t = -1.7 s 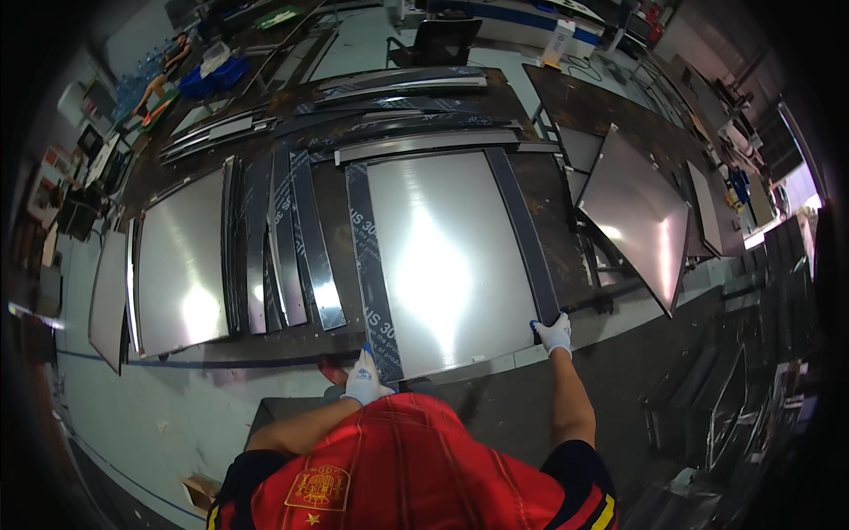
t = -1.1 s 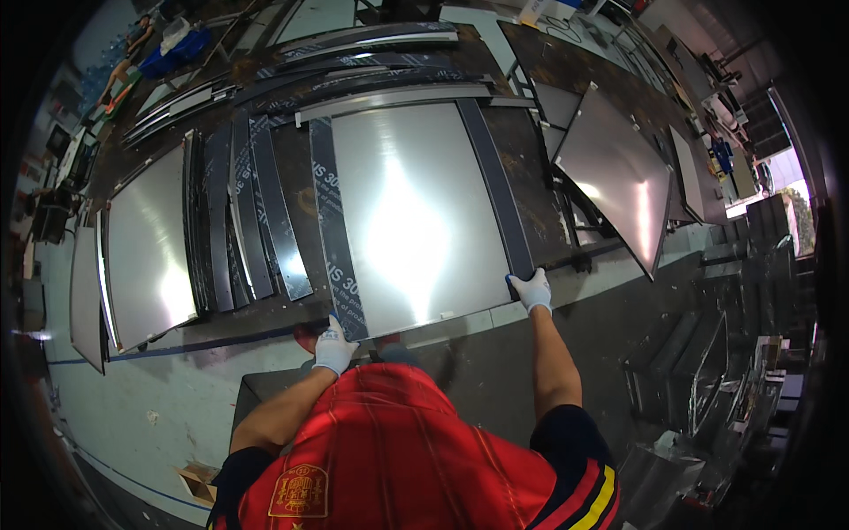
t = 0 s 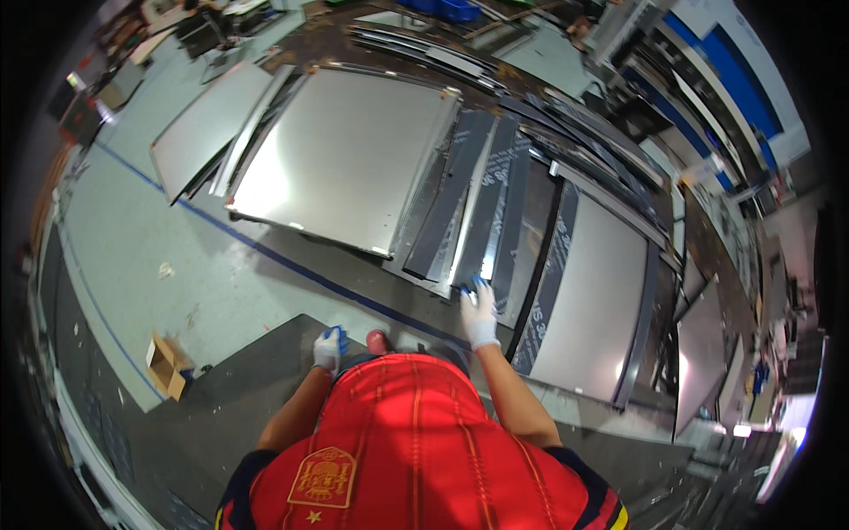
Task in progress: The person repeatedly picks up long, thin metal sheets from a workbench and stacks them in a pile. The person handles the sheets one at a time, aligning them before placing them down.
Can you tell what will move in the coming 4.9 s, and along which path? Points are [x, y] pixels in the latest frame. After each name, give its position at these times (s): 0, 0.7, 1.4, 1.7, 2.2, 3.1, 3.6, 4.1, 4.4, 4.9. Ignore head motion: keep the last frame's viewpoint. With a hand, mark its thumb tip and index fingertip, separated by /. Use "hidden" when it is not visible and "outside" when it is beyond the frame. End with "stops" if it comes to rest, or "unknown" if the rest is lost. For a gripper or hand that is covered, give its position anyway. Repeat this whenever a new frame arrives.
long metal strip, dark on one side: [448, 192] [463, 172] [415, 105] [301, 96] [267, 115] [268, 127] stops
long dark strip printed SUS: hidden [421, 126] [421, 126] [421, 126] [447, 170] [448, 159] [332, 111] [298, 122] [279, 133] [277, 139]
left hand: [336, 328]/[339, 327] [292, 296]/[299, 295] [344, 216]/[348, 198] [286, 192]/[293, 181] [239, 184]/[231, 168] [237, 221]/[242, 227] [237, 224]/[236, 224] [270, 231]/[280, 225] [261, 237]/[268, 231] [248, 237]/[256, 228]
right hand: [465, 292]/[476, 279] [423, 242]/[465, 232] [387, 182]/[414, 165] [311, 163]/[326, 145] [444, 254]/[461, 250] [440, 238]/[463, 235] [328, 202]/[355, 194] [284, 205]/[312, 198] [274, 208]/[294, 199] [284, 220]/[290, 209]

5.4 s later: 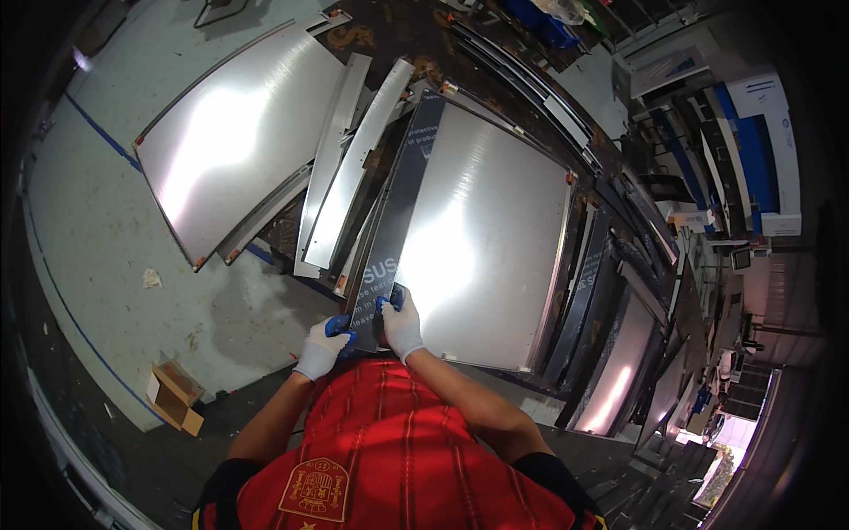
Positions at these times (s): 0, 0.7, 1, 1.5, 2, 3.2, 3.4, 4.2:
long dark strip printed SUS: [397, 216] [388, 224] [389, 222] [388, 220] [386, 222] [567, 283] stops
left hand: [348, 335]/[352, 323] [335, 337]/[342, 329] [335, 335]/[340, 325] [346, 338]/[338, 317] [345, 350]/[333, 312] [383, 332]/[386, 315] [405, 336]/[406, 323] [416, 323]/[407, 316]
right hand: [385, 305]/[388, 288] [390, 286]/[392, 280] [392, 284]/[390, 280] [384, 280]/[381, 279] [365, 274]/[366, 281] [556, 324]/[553, 325] [535, 318]/[536, 316] [543, 345]/[551, 347]

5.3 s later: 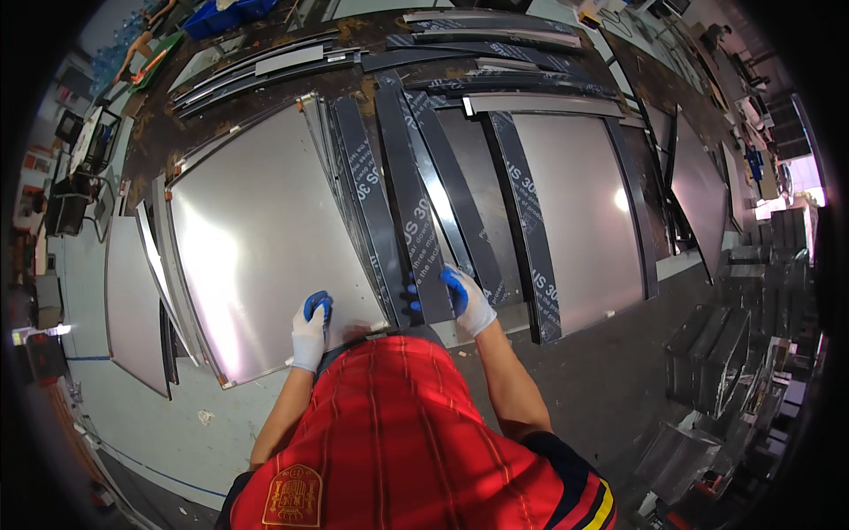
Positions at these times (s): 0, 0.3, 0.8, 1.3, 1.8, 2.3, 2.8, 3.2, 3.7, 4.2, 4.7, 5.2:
long dark strip printed US 30: [409, 199] [415, 203] [347, 232] [264, 234] [221, 258] [219, 276] [213, 282] [211, 286] [215, 292] [210, 276] [203, 279] [214, 278]
left hand: [320, 305]/[324, 297] [335, 307]/[341, 299] [307, 248]/[290, 198] [265, 304]/[237, 296] [225, 298]/[224, 294] [224, 308]/[226, 304] [208, 327]/[210, 321] [240, 376]/[244, 371] [246, 380]/[253, 373] [257, 365]/[240, 357] [247, 349]/[219, 330] [240, 328]/[217, 309]
right hand: [451, 268]/[425, 266] [467, 267]/[437, 272] [478, 281]/[458, 297] [419, 193]/[406, 200] [254, 333]/[259, 333] [244, 342]/[249, 347] [249, 343]/[252, 347] [241, 338]/[242, 344] [242, 334]/[253, 340] [246, 333]/[259, 335] [266, 374]/[269, 367] [270, 378]/[271, 374]

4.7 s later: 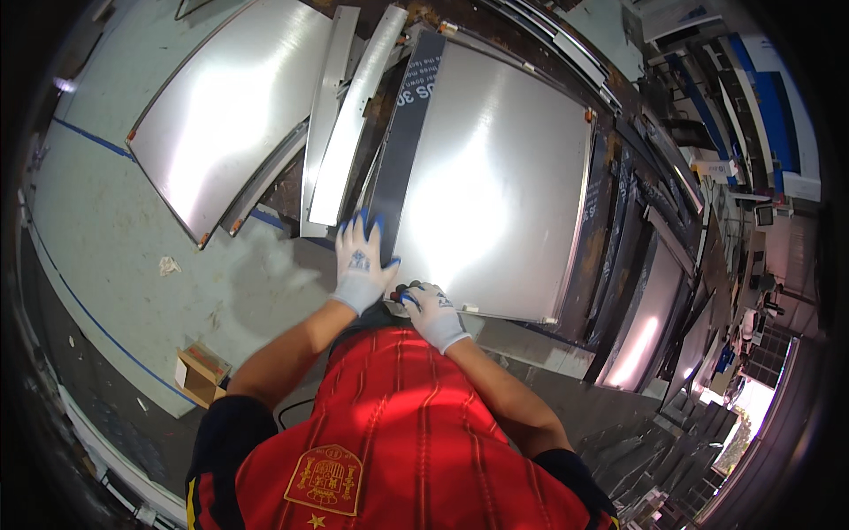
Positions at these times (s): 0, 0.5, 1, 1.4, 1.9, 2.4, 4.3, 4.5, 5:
long dark strip printed US 30: [398, 152] [397, 159] [399, 151] [405, 146] [383, 149] [402, 131] stops
left hand: [395, 260]/[372, 217] [395, 232]/[379, 192] [402, 209]/[381, 174] [373, 271]/[348, 237] [322, 232]/[326, 237] [336, 228]/[336, 237] [349, 214]/[322, 192] [364, 224]/[332, 195] [348, 215]/[310, 193]
right hand: [406, 300]/[407, 294] [402, 306]/[404, 301] [470, 289]/[470, 276] [549, 306]/[552, 307] [527, 314]/[520, 320] [554, 312]/[542, 315] [543, 280]/[551, 282] [537, 288]/[559, 287] [554, 297]/[549, 293]

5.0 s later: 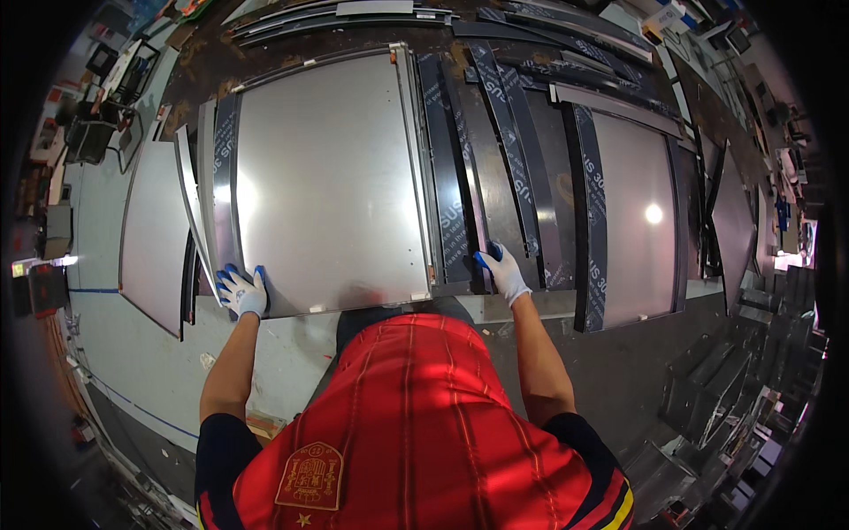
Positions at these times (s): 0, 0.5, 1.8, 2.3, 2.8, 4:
long metal strip with dark printed film: [464, 166] [446, 165] [579, 200] [492, 195] stops
left hand: [258, 272]/[227, 271] [385, 241]/[378, 223] [463, 277]/[461, 240] [405, 293]/[397, 249] [409, 292]/[399, 249] [412, 291]/[405, 249]
right hand: [480, 252]/[479, 248] [446, 252]/[456, 240] [567, 205]/[571, 193] [491, 207]/[502, 195] [531, 233]/[547, 223] [449, 263]/[471, 230]

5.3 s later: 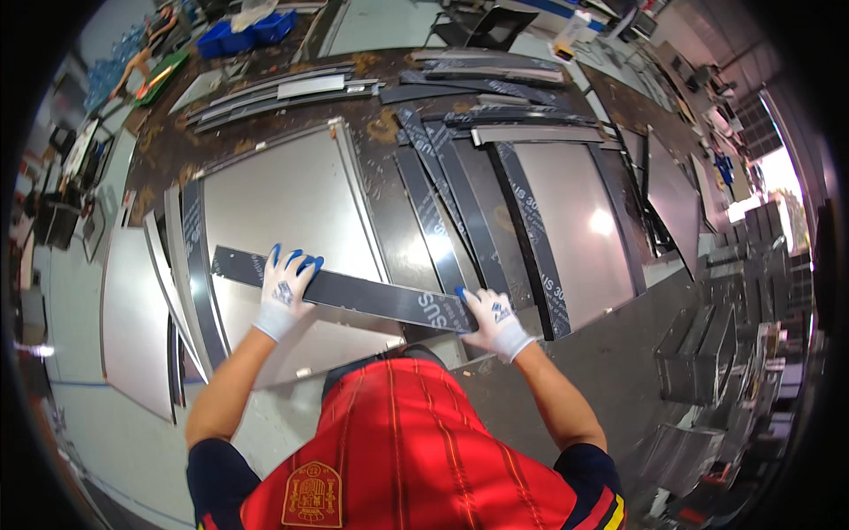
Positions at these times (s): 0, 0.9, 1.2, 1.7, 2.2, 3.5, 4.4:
long dark strip printed SUS: [352, 291] [410, 215] [410, 225] [410, 225] [410, 225] [410, 225] hidden
long dark strip with white lettering: [439, 188] [439, 188] [457, 195] [445, 192] [447, 186] [430, 211] [430, 211]
left hand: [318, 297]/[313, 257] [355, 284]/[332, 247] [354, 282]/[330, 245] [349, 286]/[324, 248] unknown
right hand: [464, 337]/[463, 290] [459, 304]/[487, 283] [492, 276]/[519, 258] [465, 299]/[487, 279] [457, 284]/[476, 271] [455, 214]/[467, 202] [437, 193]/[452, 178]

